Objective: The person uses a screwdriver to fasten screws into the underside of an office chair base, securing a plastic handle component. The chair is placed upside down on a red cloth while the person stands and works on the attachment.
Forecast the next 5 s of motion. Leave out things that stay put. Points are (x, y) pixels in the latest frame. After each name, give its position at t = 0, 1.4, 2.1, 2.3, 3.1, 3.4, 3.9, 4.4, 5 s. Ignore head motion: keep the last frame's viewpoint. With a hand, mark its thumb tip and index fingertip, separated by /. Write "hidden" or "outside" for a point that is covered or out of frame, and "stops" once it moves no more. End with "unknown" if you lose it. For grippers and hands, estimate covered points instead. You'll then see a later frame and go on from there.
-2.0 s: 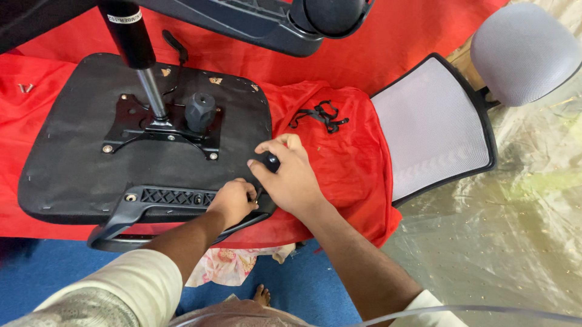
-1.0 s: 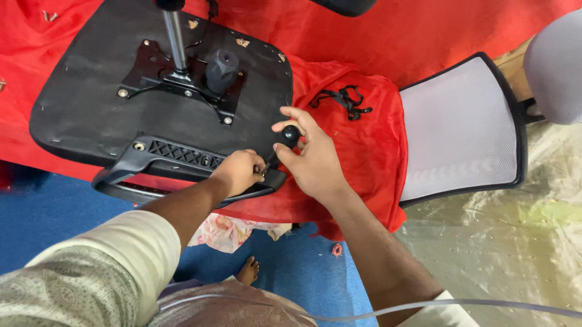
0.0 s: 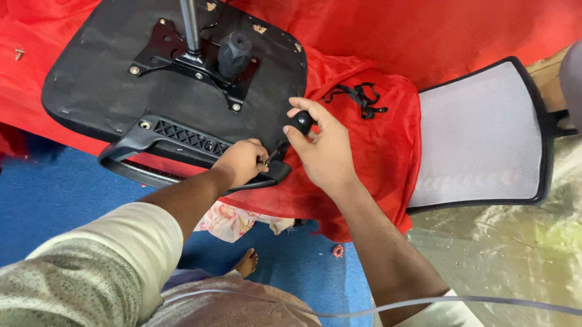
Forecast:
black-handled screwdriver: (296, 128) (290, 137) (286, 140) (285, 141) (284, 138) (281, 137) (275, 135) (279, 135) (285, 137)
left hand: (265, 170)/(265, 162) (262, 181)/(260, 169) (260, 176)/(260, 169) (260, 180)/(258, 168) (258, 180)/(261, 168) (257, 174)/(260, 169) (260, 177)/(258, 171) (259, 175)/(261, 171) (260, 180)/(258, 170)
right hand: (287, 129)/(290, 100) (278, 134)/(295, 117) (276, 145)/(288, 127) (282, 151)/(285, 116) (267, 135)/(275, 123) (274, 145)/(277, 115) (267, 144)/(267, 113) (266, 140)/(274, 120) (270, 139)/(279, 114)

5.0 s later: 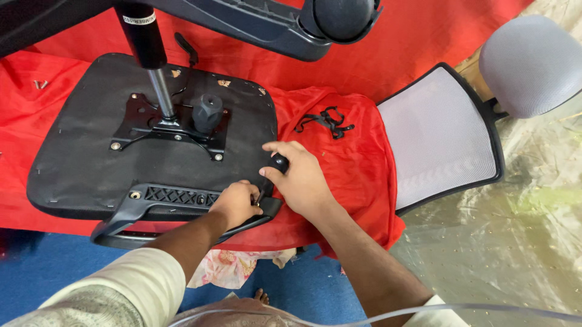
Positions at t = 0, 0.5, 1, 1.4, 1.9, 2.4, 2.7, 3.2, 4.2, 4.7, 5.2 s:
black-handled screwdriver: (276, 169) (269, 168) (271, 167) (268, 171) (272, 173) (272, 167) (267, 171) (263, 171) (258, 170) (270, 169) (272, 173)
left hand: (258, 212)/(255, 202) (253, 204)/(256, 203) (257, 208)/(255, 204) (258, 209)/(256, 203) (260, 207)/(252, 203) (254, 205)/(257, 203) (255, 207)/(254, 203) (257, 208)/(250, 200) (259, 200)/(256, 196) (251, 205)/(250, 203) (254, 203)/(250, 198)
right hand: (263, 174)/(265, 150) (255, 172)/(260, 157) (255, 170)/(262, 156) (262, 178)/(256, 158) (267, 179)/(258, 155) (265, 177)/(268, 148) (254, 177)/(256, 159) (251, 179)/(248, 157) (250, 181)/(241, 155) (260, 173)/(259, 149) (262, 180)/(263, 155)

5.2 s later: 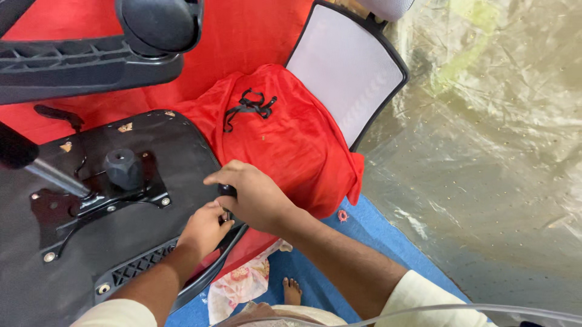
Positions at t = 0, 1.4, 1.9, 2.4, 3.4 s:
black-handled screwdriver: (226, 193) (192, 192) (196, 199) (201, 199) (216, 190)
left hand: (231, 223)/(226, 219) (225, 218)/(221, 207) (226, 222)/(220, 211) (231, 225)/(223, 218) (237, 229)/(227, 228)
right hand: (221, 204)/(207, 181) (186, 204)/(172, 180) (197, 217)/(177, 196) (197, 212)/(168, 189) (213, 204)/(192, 181)

